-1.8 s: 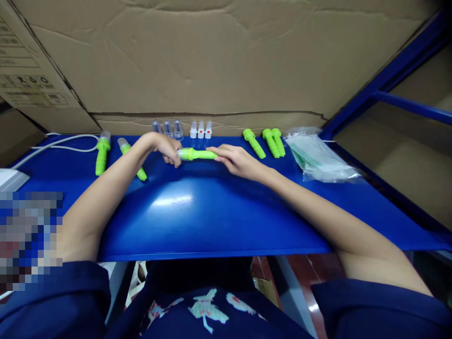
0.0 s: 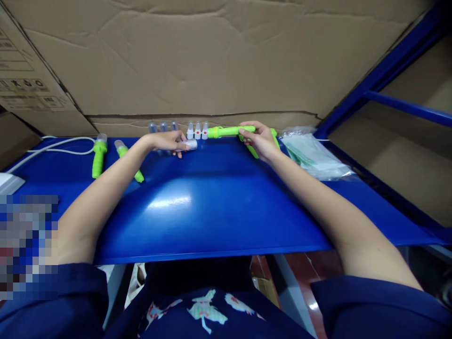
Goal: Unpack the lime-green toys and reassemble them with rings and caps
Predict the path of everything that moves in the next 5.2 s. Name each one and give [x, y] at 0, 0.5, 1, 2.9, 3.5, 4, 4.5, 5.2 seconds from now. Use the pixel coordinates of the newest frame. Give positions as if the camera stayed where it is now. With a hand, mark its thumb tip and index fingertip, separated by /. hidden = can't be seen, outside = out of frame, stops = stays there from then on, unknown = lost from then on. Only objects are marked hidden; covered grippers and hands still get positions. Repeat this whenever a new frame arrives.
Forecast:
lime-green toy handle: [231, 131] [229, 133] [229, 134] [244, 134] [251, 140] [257, 145] stops
lime-green toy handle: [133, 168] [133, 168] [133, 168] [133, 165] [156, 173] [204, 148] [212, 150] [214, 142]
clear plastic dome cap: [188, 145] [187, 133] [177, 115] [164, 131] stops
clear plastic dome cap: [119, 145] [119, 145] [119, 145] [120, 148] [140, 148] [176, 134] [184, 142] [185, 145]
left hand: [193, 151]/[189, 148] [191, 135]/[186, 123] [185, 120]/[180, 109] [160, 143]/[143, 144] [153, 152]/[139, 150] [186, 124]/[181, 132] [194, 155]/[183, 147] [198, 144]/[178, 158]
right hand: [236, 130]/[241, 126] [235, 132]/[239, 127] [234, 132]/[239, 128] [244, 136]/[244, 131] [235, 144]/[239, 144] [204, 160]/[210, 161] [213, 155]/[215, 159] [222, 140]/[225, 132]

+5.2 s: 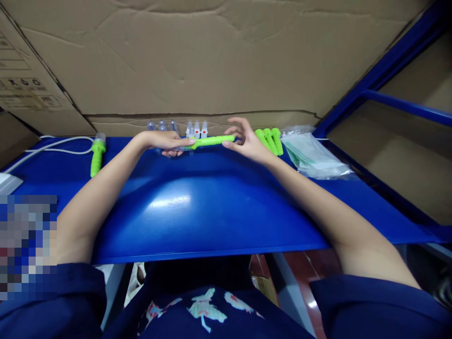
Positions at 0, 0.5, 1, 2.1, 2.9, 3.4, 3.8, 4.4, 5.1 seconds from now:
lime-green toy handle: [213, 141] [212, 148] [228, 141] [209, 163] [212, 164] [212, 164] [202, 161] stops
clear plastic dome cap: [184, 145] [187, 149] [185, 148] [190, 154] [189, 154] [185, 152] [174, 143] [153, 118] [163, 120]
small white light insert: hidden hidden [200, 150] [207, 146] [203, 137] stops
left hand: [197, 144]/[177, 158] [198, 149]/[179, 160] [194, 150]/[179, 156] [195, 169]/[190, 165] [197, 172]/[190, 168] [198, 169]/[187, 166] [184, 154]/[180, 142] [164, 128]/[156, 114] [171, 121]/[163, 118]
right hand: [221, 139]/[223, 131] [218, 140]/[222, 145] [234, 129]/[239, 132] [216, 156]/[221, 158] [201, 141]/[204, 130] [202, 139]/[212, 145] [206, 168]/[209, 163] stops

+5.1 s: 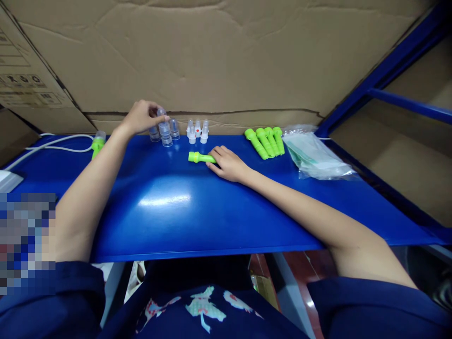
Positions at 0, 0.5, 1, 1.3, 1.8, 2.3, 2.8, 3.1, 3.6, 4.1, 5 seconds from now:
lime-green toy handle: [206, 158] [206, 158] [206, 158] [209, 153] [246, 137] [247, 140] [248, 145] stops
lime-green toy handle: [97, 148] [97, 148] [97, 148] [97, 148] [105, 150] [120, 154] [216, 153] [230, 140] [223, 144] [205, 142] [213, 137]
clear plastic dome cap: [162, 118] [147, 124] [151, 134] stops
clear plastic dome cap: [100, 136] hidden hidden hidden hidden [132, 116] [187, 122] [194, 134] [191, 146] [177, 138] [174, 133]
left hand: [171, 119]/[163, 115] [160, 116]/[141, 119] unknown
right hand: [207, 164]/[208, 159] [207, 164]/[208, 159] [206, 164]/[208, 159] [212, 158]/[216, 157] [245, 143]/[250, 136] [228, 141]/[228, 136] [207, 161]/[213, 138] [233, 127]/[219, 135] [220, 131]/[211, 143] [214, 143]/[213, 141] [221, 141]/[225, 134]

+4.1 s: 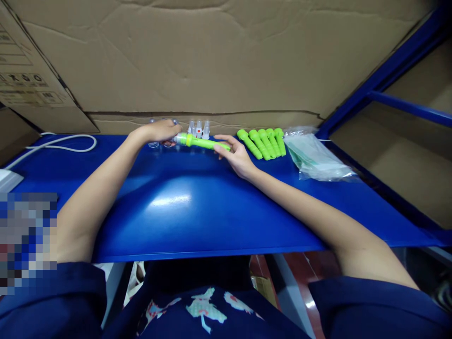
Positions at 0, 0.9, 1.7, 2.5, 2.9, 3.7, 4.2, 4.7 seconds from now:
lime-green toy handle: [208, 143] [215, 138] [215, 138] [228, 127] [258, 107] [248, 122] [244, 127] [243, 127]
clear plastic dome cap: [179, 138] [176, 134] [179, 145] [186, 146] [202, 147] [191, 136] [196, 142] [198, 127]
small white light insert: hidden [187, 134] [182, 145] [190, 145] [202, 146] [195, 140] [197, 146] hidden
left hand: [182, 133]/[175, 147] [178, 129]/[174, 141] [188, 142]/[181, 152] [198, 139]/[187, 154] [208, 136]/[204, 154] [194, 140]/[189, 135] [199, 143]/[196, 135] [199, 131]/[196, 125]
right hand: [216, 144]/[214, 142] [223, 142]/[226, 135] [226, 138]/[225, 132] [241, 124]/[240, 114] [271, 101]/[274, 95] [256, 113]/[259, 109] [252, 118]/[253, 110] [248, 122]/[250, 108]

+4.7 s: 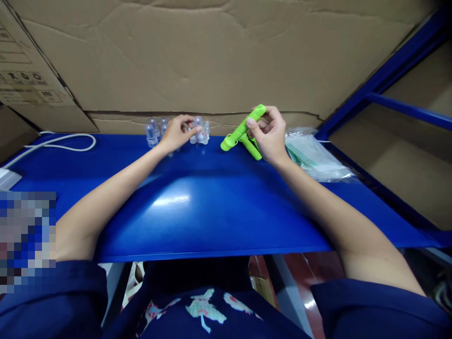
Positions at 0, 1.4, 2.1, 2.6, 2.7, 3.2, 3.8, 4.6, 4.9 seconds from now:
lime-green toy handle: [244, 127] [214, 151] [214, 152] [202, 167] [202, 167] [208, 153] [208, 153] [206, 154] [205, 155]
clear plastic dome cap: [198, 127] [178, 138] [179, 128] stops
left hand: [199, 131]/[196, 125] [184, 137]/[177, 127] [202, 143]/[208, 139] [201, 145]/[205, 136] [202, 145]/[204, 137] [201, 161]/[202, 151] [195, 159]/[200, 153] [191, 153]/[186, 157] [191, 152]/[186, 157]
right hand: [248, 122]/[250, 108] [217, 154]/[220, 144] [217, 159]/[214, 152] [205, 179]/[202, 172] [205, 179]/[202, 171] [221, 159]/[216, 154] [219, 157]/[212, 153] [211, 165]/[210, 155] [210, 165]/[209, 156]

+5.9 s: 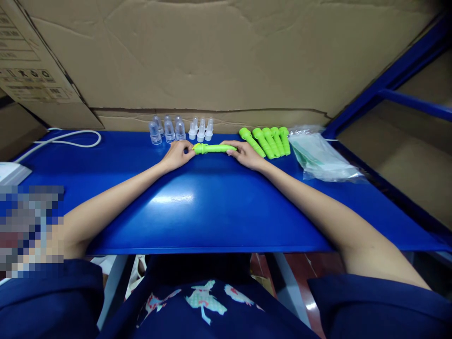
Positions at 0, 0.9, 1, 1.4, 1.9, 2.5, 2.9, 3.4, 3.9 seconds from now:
lime-green toy handle: [252, 143] [252, 143] [252, 143] [252, 143] [252, 135] [214, 154] [214, 158] [209, 150] [204, 144]
lime-green toy handle: [214, 149] [227, 140] [228, 141] [238, 138] stops
left hand: [193, 152]/[193, 156] [191, 147]/[190, 154] [190, 147]/[188, 154] [192, 148]/[187, 153] [193, 141]/[190, 147] [204, 161]/[205, 148] [203, 162]/[204, 154] [197, 153]/[200, 142] [190, 141]/[188, 146]
right hand: [225, 151]/[219, 147] [236, 141]/[232, 140] [238, 141]/[235, 140] [235, 144]/[240, 140] [250, 140]/[257, 135] [223, 160]/[217, 152] [221, 164]/[215, 156] [216, 159]/[212, 150] [205, 150]/[203, 147]

